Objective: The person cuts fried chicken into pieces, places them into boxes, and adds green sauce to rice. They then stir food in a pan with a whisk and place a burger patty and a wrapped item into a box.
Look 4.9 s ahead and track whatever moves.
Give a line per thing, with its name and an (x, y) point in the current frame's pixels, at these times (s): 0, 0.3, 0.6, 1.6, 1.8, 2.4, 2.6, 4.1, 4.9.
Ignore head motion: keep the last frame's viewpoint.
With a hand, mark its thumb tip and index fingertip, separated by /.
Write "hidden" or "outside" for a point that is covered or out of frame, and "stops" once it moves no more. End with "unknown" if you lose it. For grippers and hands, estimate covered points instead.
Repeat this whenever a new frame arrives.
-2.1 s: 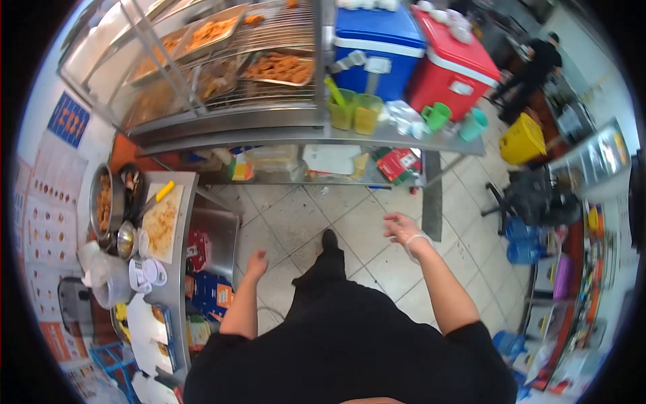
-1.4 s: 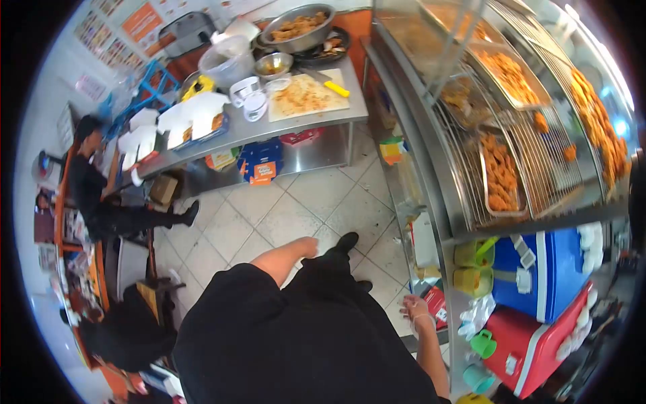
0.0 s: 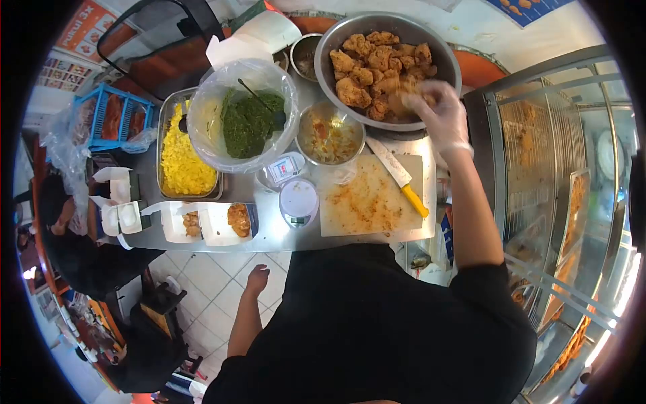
fried chicken piece: (406, 99) (362, 196) (363, 190) stops
fried chicken piece: hidden hidden (367, 87) (387, 197) stops
fried chicken piece: hidden hidden hidden hidden hidden (347, 48) (373, 53) (340, 204) (340, 204)
large steel bowl of fried chicken: (387, 73) (387, 73) (387, 73) (387, 73) (387, 73) (387, 73) (387, 73) (404, 74) (408, 82)
left hand: (267, 267)/(264, 264) (246, 262)/(244, 260) (237, 251)/(240, 253) (241, 250)/(243, 255) (234, 257)/(236, 261) (280, 292)/(283, 293) (279, 294)/(280, 293) (410, 126)/(417, 120) (410, 126)/(421, 119)
right hand: (409, 96)/(419, 87) (363, 189)/(367, 185) (356, 83)/(367, 76) (401, 194)/(408, 183) (393, 180)/(406, 166) (346, 52)/(345, 38) (382, 43)/(372, 41) (407, 123)/(417, 117) (439, 163)/(433, 161)

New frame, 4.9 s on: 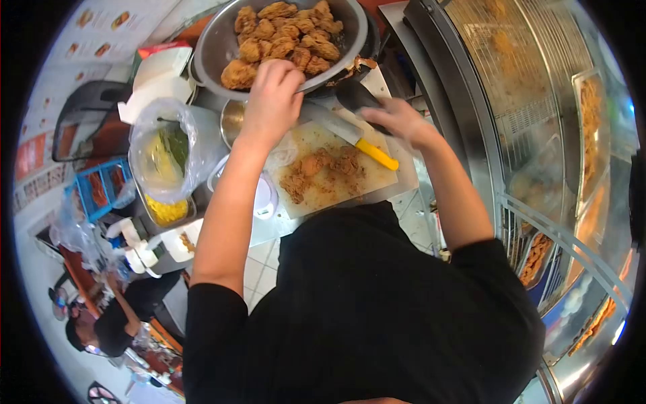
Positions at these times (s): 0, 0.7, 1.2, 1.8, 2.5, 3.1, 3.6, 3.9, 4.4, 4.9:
large steel bowl of fried chicken: (281, 40) (280, 70) stops
black stone pestle: (361, 102) (344, 169) (343, 169) (357, 158) (308, 167) (303, 167) (285, 188) (288, 197) (291, 191) (355, 112)
left hand: (298, 90)/(301, 77) (253, 223)/(252, 212) (231, 245)/(231, 239) (286, 202)/(280, 183) (262, 208)/(256, 194) (229, 234)/(225, 223) (229, 233)/(230, 226) (229, 239)/(231, 233) (236, 239)/(238, 234) (261, 242)/(263, 236)
right hand: (366, 112)/(369, 107) (350, 179)/(353, 151) (336, 190)/(354, 158) (347, 175)/(367, 146) (311, 186)/(315, 152) (307, 184)/(308, 150) (292, 204)/(288, 171) (295, 210)/(295, 180) (294, 212)/(297, 175) (354, 138)/(354, 112)

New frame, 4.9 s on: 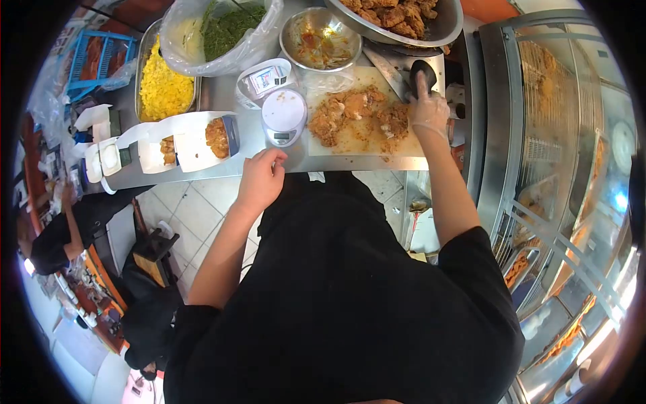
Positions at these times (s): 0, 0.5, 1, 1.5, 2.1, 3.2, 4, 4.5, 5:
fried chicken piece: (356, 102) (356, 102) (356, 102) (356, 102) hidden (362, 100) (390, 105) (277, 134) (75, 135)
fried chicken piece: (393, 120) (393, 120) (385, 126) (333, 109) (112, 159) (117, 155) stops
left hand: (279, 163)/(283, 157) (289, 165)/(292, 157) (303, 168)/(306, 160) (234, 193)/(236, 186) (159, 232)/(159, 227) (214, 201)/(215, 202) (217, 205)/(218, 206) (203, 193)/(205, 194) (198, 268)/(201, 267)
right hand: (410, 99)/(421, 77) (399, 144)/(416, 124) (374, 121)/(391, 104) (350, 81)/(307, 77) (110, 173)/(104, 170) (358, 119)/(353, 84) (421, 85)/(382, 81) (257, 103)/(232, 107) (63, 148)/(65, 143)

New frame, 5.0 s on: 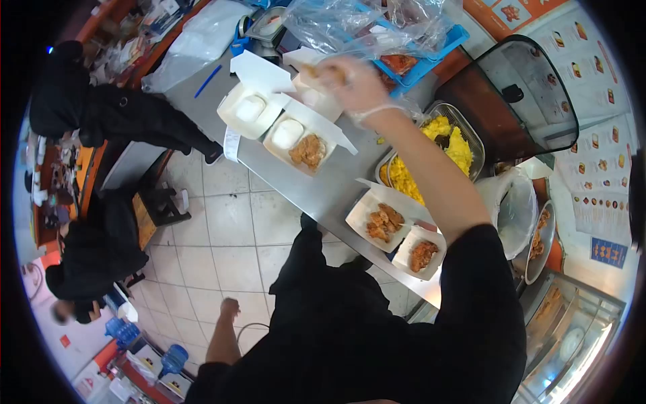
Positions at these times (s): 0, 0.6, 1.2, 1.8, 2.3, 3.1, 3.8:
fried chicken piece: (325, 74) (327, 110) stops
fried chicken piece: (468, 287) (468, 287) (470, 287) (502, 306) (336, 232) (238, 119) (257, 112)
left hand: (234, 294)/(237, 295) (266, 251)/(268, 249) (357, 265)/(354, 263) (319, 277)/(315, 275) (255, 261)/(254, 258) (218, 244)/(217, 245) (214, 138)/(227, 130)
right hand: (330, 76)/(327, 69) (533, 254)/(533, 249) (464, 287)/(481, 277) (520, 310)/(517, 294) (338, 206)/(322, 202) (227, 114)/(241, 105) (240, 126)/(249, 126)

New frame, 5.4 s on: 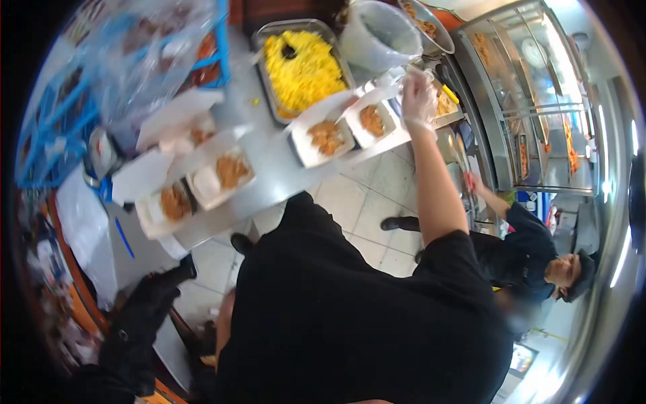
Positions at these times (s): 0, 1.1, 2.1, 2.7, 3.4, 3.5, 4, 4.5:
long black spoon: hidden (363, 18) (370, 32) (396, 22) (271, 151) (253, 165) (237, 174) (180, 196)
left hand: (228, 292)/(218, 279) (273, 246)/(272, 242) (268, 257)/(268, 256) (262, 256)/(261, 252) (211, 323)/(214, 321) (208, 329)/(212, 326) (200, 305)/(201, 301) (217, 325)/(218, 322)
right hand: (408, 78)/(411, 71) (362, 19)/(364, 25) (361, 26)/(357, 30) (409, 22)/(406, 24) (285, 136)/(277, 142) (263, 149)/(258, 156) (241, 161)/(241, 166) (180, 190)/(186, 195)

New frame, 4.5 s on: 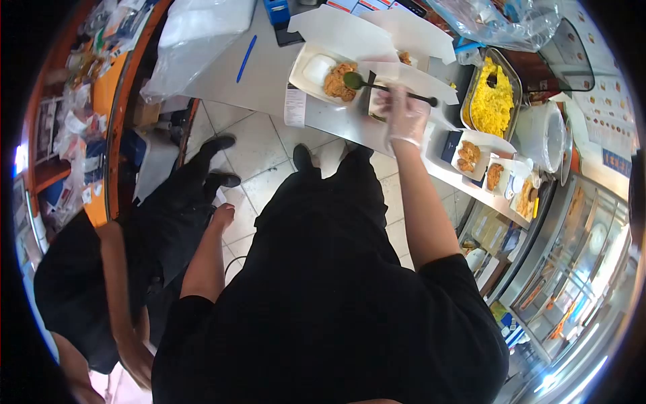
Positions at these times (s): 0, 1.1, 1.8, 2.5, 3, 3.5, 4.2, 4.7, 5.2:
long black spoon: (382, 88) (534, 122) (534, 115) (551, 136) (556, 139) (516, 105) (444, 61) (570, 150) hidden
left hand: (232, 207)/(234, 204) (262, 173)/(263, 173) (359, 164)/(355, 162) (367, 166)/(361, 165) (377, 96)/(371, 96) (392, 94)/(401, 71) (385, 86)/(391, 69) (395, 53)/(394, 51) (277, 129)/(261, 117)
right hand: (393, 85)/(383, 91) (551, 142)/(543, 134) (536, 114)/(531, 116) (553, 131)/(547, 130) (561, 147)/(561, 144) (536, 121)/(531, 118) (449, 72)/(448, 56) (575, 152)/(573, 145) (459, 136)/(456, 129)

